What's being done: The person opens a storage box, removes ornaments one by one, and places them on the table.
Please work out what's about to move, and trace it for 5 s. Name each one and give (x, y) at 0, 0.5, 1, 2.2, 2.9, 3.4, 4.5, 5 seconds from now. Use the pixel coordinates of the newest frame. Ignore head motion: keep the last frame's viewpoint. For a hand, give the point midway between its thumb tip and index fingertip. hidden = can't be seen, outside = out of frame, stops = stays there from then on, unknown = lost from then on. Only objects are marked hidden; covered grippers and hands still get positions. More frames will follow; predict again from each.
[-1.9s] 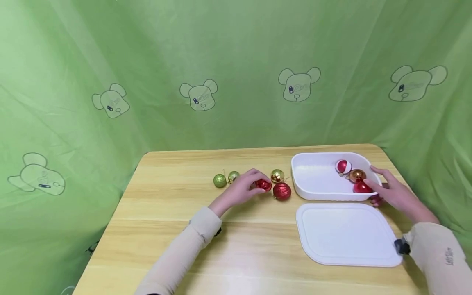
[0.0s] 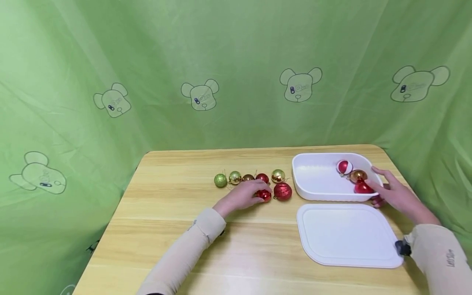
left hand: (280, 196) (279, 194) (281, 190) (319, 181) (350, 175) (357, 172) (359, 175) (355, 174)

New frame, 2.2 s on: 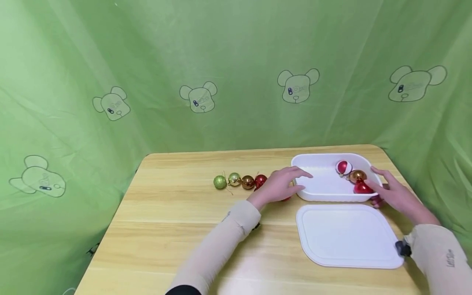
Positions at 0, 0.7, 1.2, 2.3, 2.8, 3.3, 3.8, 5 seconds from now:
red and white ball ornament: (344, 167) (344, 167) (344, 168) (344, 168) (340, 170) (335, 175) (337, 175) (309, 177)
left hand: (318, 181) (349, 176) (357, 172) (358, 175) (354, 174) (349, 178) (353, 175) (327, 178)

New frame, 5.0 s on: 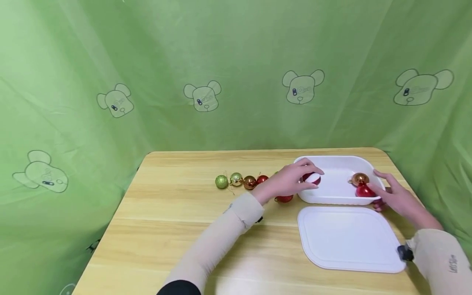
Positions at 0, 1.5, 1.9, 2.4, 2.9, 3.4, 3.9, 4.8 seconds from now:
red and white ball ornament: (312, 179) (254, 187) (250, 190) (246, 193) (246, 194) (247, 195) (248, 195) (244, 194)
left hand: (330, 180) (270, 186) (266, 189) (262, 193) stops

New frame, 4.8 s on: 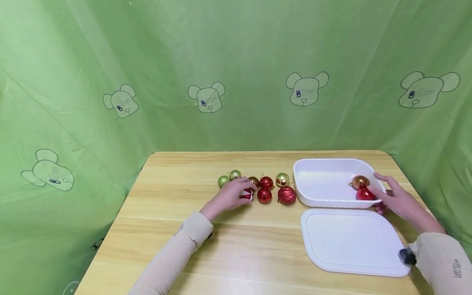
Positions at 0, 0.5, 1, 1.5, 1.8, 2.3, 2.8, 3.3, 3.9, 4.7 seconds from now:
shiny red ball ornament: (365, 194) (365, 194) (365, 194) (365, 194) (365, 194) (365, 194) (365, 194) (361, 194) (354, 191) (355, 192)
left hand: (266, 194) (279, 189) (316, 186) (355, 185) (366, 188) (372, 190) (376, 191) (375, 194) (370, 195) (374, 191)

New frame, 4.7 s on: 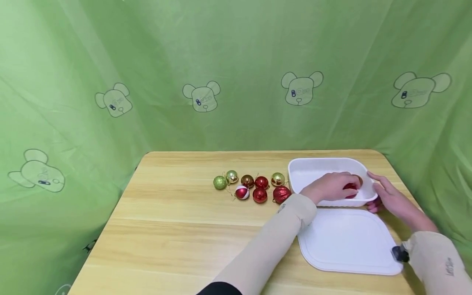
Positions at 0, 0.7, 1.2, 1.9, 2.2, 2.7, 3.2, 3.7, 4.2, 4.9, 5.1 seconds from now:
shiny red ball ornament: (350, 191) (342, 190) (323, 189) (277, 187) (258, 188) (234, 189) (227, 189) stops
left hand: (368, 190) (362, 191) (342, 188) (296, 186) (277, 186) (252, 186) (245, 187) (244, 189) (245, 191) (243, 189) (242, 188)

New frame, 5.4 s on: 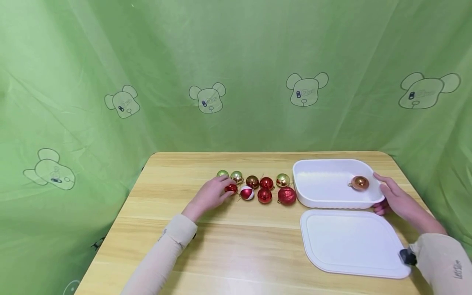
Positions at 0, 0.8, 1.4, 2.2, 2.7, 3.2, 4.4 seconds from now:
left hand: (246, 187) (276, 178) (338, 179) (371, 187) (374, 188) (374, 191) (368, 187)

